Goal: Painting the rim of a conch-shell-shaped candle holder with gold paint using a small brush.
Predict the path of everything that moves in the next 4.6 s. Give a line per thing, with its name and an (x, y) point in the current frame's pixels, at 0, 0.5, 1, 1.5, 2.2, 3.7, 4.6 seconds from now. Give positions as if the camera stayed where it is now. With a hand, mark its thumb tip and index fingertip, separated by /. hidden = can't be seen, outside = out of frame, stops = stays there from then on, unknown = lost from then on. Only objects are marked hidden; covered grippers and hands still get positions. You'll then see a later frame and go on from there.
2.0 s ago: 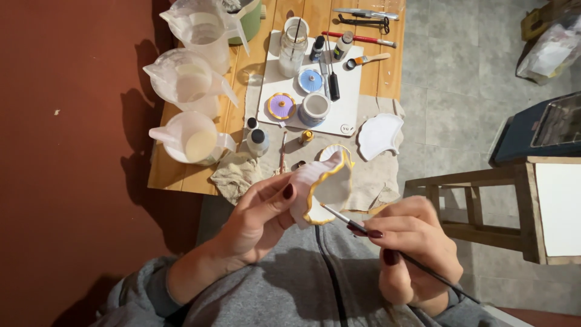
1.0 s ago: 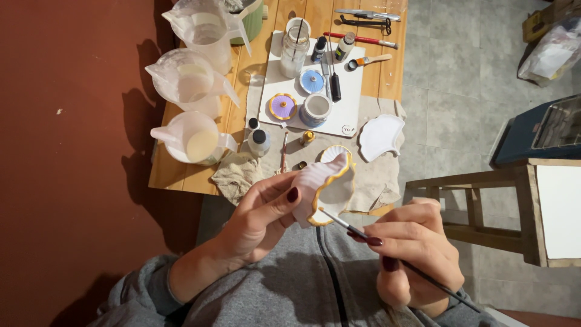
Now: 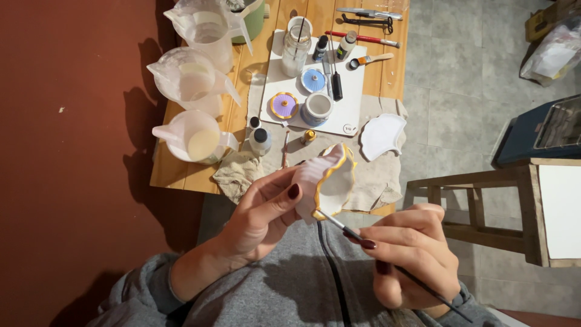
white conch-shell candle holder with gold rim: (322, 183) (317, 177) (312, 174) (311, 173) (311, 173) (312, 173) (318, 187)
left hand: (294, 189)/(316, 168) (295, 192)/(311, 161) (294, 191)/(301, 160) (295, 190)/(301, 159) (295, 190)/(300, 159) (293, 186)/(304, 160) (299, 198)/(312, 171)
right hand: (383, 253)/(375, 241) (390, 257)/(387, 245) (384, 249)/(378, 234) (381, 245)/(377, 234) (380, 249)/(377, 236) (385, 254)/(382, 236) (394, 246)/(389, 236)

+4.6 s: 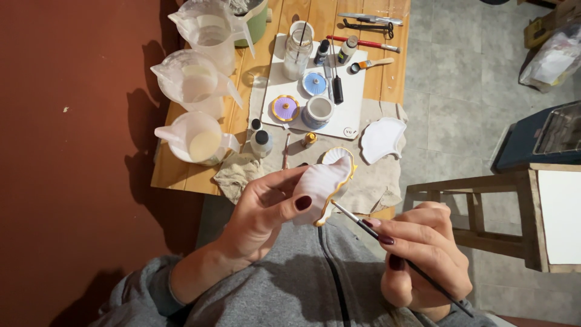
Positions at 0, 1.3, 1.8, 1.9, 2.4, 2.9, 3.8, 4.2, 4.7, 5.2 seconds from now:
thin black-handled paintbrush: (402, 258) (398, 269) (400, 265) (396, 262) (398, 266) (396, 261) (398, 272) (392, 270) stops
left hand: (301, 200)/(314, 173) (301, 199)/(317, 171) (298, 195)/(313, 171) (297, 195)/(314, 172) (297, 191)/(313, 166) (298, 191)/(315, 165) (297, 192)/(314, 168) stops
right hand: (396, 248)/(391, 237) (391, 261)/(383, 245) (392, 253)/(388, 245) (389, 254)/(382, 241) (390, 255)/(383, 244) (387, 252)/(382, 240) (389, 266)/(383, 249) (385, 266)/(376, 248) (380, 263)/(378, 249) (379, 264)/(375, 249)

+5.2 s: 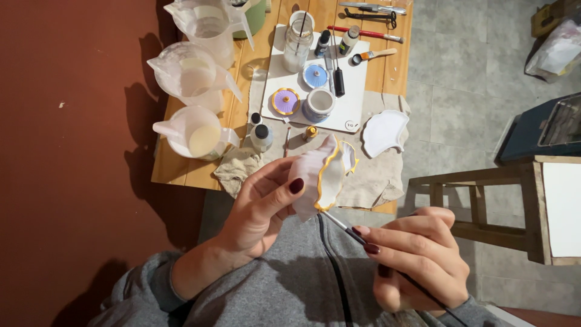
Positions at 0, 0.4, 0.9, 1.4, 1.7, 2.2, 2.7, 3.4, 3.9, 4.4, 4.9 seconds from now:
white conch-shell candle holder with gold rim: (316, 175) (316, 176) (317, 174) (326, 210) (326, 215) (325, 216) (325, 215) (318, 197) (316, 180) (318, 180) (318, 185)
thin black-handled paintbrush: (394, 268) (394, 270) (435, 224) (443, 231) (434, 237) (425, 232) (441, 265) (442, 225) (439, 223) (437, 230) (431, 235)
left hand: (295, 183)/(309, 161) (294, 183)/(310, 162) (293, 194)/(309, 157) (307, 241)/(319, 171) (307, 242)/(320, 181) (306, 246)/(318, 182) (307, 249)/(315, 186) (298, 226)/(309, 169) (278, 209)/(303, 162) (283, 212)/(307, 164) (278, 220)/(301, 174)
right hand: (382, 257)/(378, 243) (385, 262)/(379, 243) (461, 243)/(452, 223) (426, 234)/(430, 228) (418, 238)/(420, 235) (413, 232)/(416, 229) (413, 255)/(425, 251) (438, 227)/(435, 221) (432, 228)/(427, 222) (424, 231)/(421, 224) (408, 230)/(416, 228)

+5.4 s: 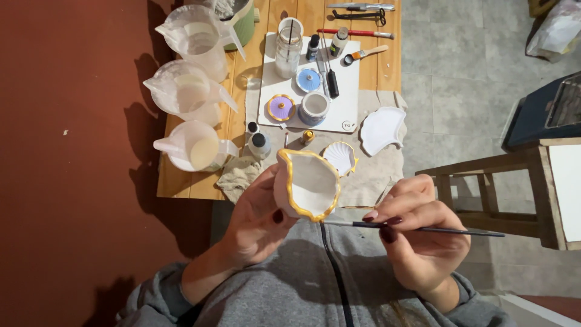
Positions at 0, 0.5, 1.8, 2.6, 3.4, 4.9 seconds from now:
thin black-handled paintbrush: (411, 228) (411, 229) (417, 237) (425, 219) (418, 207) (435, 207)
left hand: (281, 214)/(298, 162) (280, 215)/(297, 164) (277, 212)/(296, 165) (280, 214)/(299, 163) (278, 215)/(297, 163) (270, 203)/(291, 160)
right hand: (385, 223)/(394, 225) (382, 219)/(391, 229) (388, 223)/(401, 228) (402, 211)/(409, 215) (396, 205)/(402, 209) (419, 203)/(426, 204)

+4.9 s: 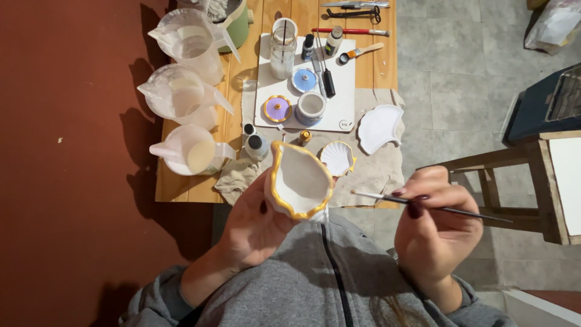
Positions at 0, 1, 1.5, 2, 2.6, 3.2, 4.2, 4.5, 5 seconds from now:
white conch-shell candle holder with gold rim: (299, 181) (303, 192) (315, 221) (329, 168) (317, 158) (276, 161) (296, 146) stops
thin black-handled paintbrush: (431, 206) (340, 183) (303, 173) (350, 159) (353, 151) (350, 167) (341, 158) stops
left hand: (267, 207)/(288, 164) (262, 182)/(317, 176) (280, 198)/(319, 199) (283, 186)/(295, 178) (316, 194)/(299, 134) (276, 191)/(264, 139) (289, 171)/(286, 127) stops
right hand: (415, 202)/(422, 204) (389, 193)/(391, 149) (348, 234)/(300, 190) (340, 202)/(323, 145) (339, 202)/(335, 130) (340, 164)/(335, 159) (335, 161)/(334, 153) stops

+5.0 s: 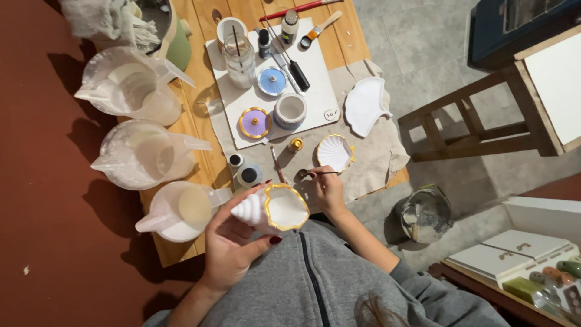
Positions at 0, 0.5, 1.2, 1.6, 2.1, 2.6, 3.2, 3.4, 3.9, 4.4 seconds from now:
white conch-shell candle holder with gold rim: (272, 209) (278, 242) (270, 294) (268, 297) (270, 290) (271, 290) (281, 274) (277, 280) (275, 287) (276, 288)
thin black-handled paintbrush: (322, 173) (395, 171) (398, 299) (398, 306) (392, 325) outside outside outside outside outside
left hand: (276, 240)/(255, 191) (288, 271)/(258, 233) (278, 306)/(248, 304) (275, 306)/(247, 308) (274, 299)/(249, 295) (284, 305)/(248, 291) (283, 309)/(253, 251) (283, 310)/(255, 264) (282, 315)/(252, 272) (281, 315)/(253, 272)
right hand: (316, 177)/(312, 171) (388, 169)/(383, 163) (384, 300)/(374, 289) (381, 306)/(370, 296) (375, 313)/(364, 309) (382, 322)/(370, 316) outside/(372, 312) (364, 322)/(356, 319) outside/(353, 325) outside/(355, 326)

